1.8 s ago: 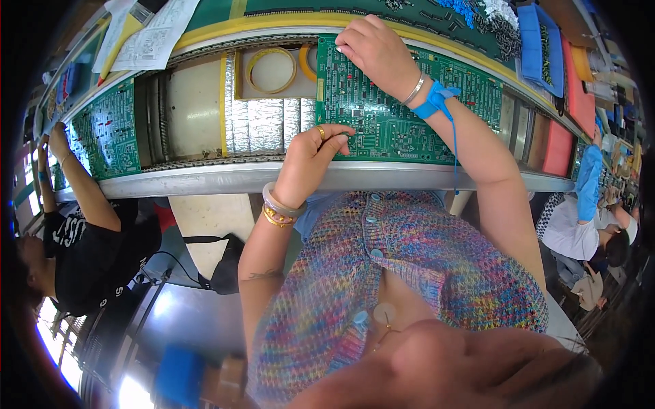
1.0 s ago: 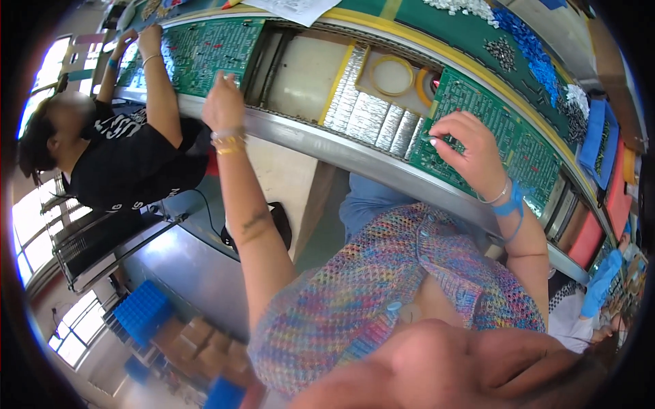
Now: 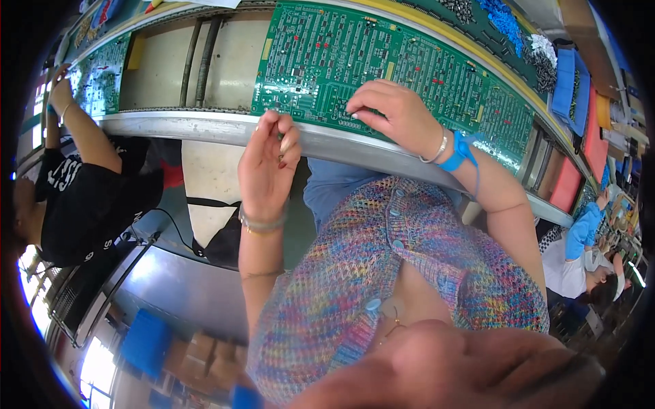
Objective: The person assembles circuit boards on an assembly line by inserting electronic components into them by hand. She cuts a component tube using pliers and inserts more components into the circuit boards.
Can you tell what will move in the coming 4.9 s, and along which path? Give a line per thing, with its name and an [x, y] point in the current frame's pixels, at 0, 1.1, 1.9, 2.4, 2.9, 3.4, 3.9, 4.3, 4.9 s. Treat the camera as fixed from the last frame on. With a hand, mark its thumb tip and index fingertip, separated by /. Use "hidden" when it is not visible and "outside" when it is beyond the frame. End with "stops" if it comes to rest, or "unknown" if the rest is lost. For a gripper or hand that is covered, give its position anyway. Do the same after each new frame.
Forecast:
handful of small green components: hidden [317, 152] [311, 107] [312, 98] [304, 97] [296, 95] hidden hidden hidden
left hand: [262, 126]/[271, 114] [319, 157]/[331, 148] [292, 91]/[305, 78] [307, 76]/[318, 68] [314, 74]/[342, 69] [291, 85]/[298, 65] [293, 83]/[302, 67] [298, 83]/[309, 75] [312, 86]/[317, 79]
right hand: [359, 116]/[357, 109] [348, 125]/[341, 115] [392, 85]/[389, 78] [387, 86]/[384, 77] [377, 90]/[368, 76] [342, 36]/[344, 31] [314, 16]/[316, 10] [306, 12]/[311, 8] [305, 14]/[309, 10]

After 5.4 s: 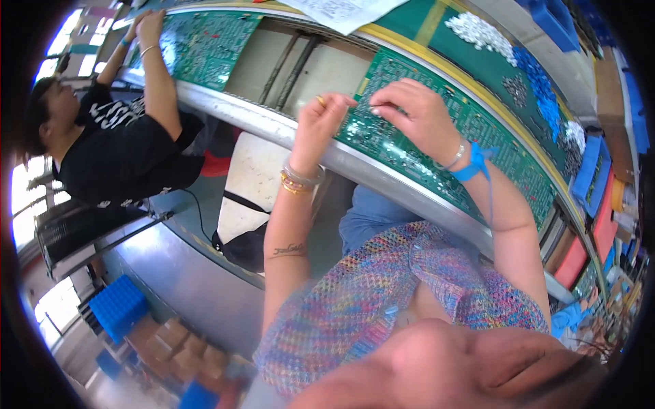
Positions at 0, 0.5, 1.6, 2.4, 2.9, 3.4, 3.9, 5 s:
green circuit board: [215, 47] [243, 57] [310, 78] stops
handful of small green components: hidden hidden [285, 171] [299, 165] [308, 160] [316, 149] hidden hidden
left hand: [344, 100]/[351, 107] [248, 83]/[234, 79] [270, 168]/[284, 165] [299, 168]/[301, 150] [310, 165]/[306, 153] [313, 155]/[315, 151] [352, 134]/[357, 132] [338, 130]/[335, 109]
right hand: [381, 112]/[378, 103] [407, 124]/[403, 117] [325, 110]/[323, 105] [324, 108]/[324, 103] [324, 108]/[325, 105] [326, 145]/[319, 135] [364, 136]/[360, 128] [370, 96]/[367, 81]

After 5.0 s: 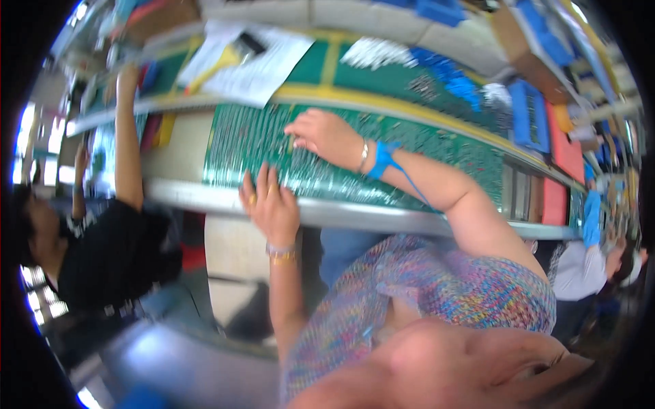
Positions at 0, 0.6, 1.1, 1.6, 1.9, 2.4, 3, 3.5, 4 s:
small green component: hidden hidden hidden [276, 118] [249, 110] hidden hidden hidden hidden
left hand: [282, 187]/[274, 169] [270, 187]/[261, 172] [277, 185]/[267, 172] [287, 184]/[275, 171] [291, 185]/[275, 172] [294, 186]/[277, 172] [289, 190]/[274, 176] [265, 175]/[258, 162] [452, 132]/[454, 125]
right hand: [298, 147]/[292, 135] [515, 119]/[520, 119] [520, 93]/[526, 99] [278, 113]/[274, 114] [252, 109]/[248, 108] [230, 105]/[232, 102] [216, 129]/[206, 124] [467, 385]/[459, 368] [477, 260]/[473, 262]

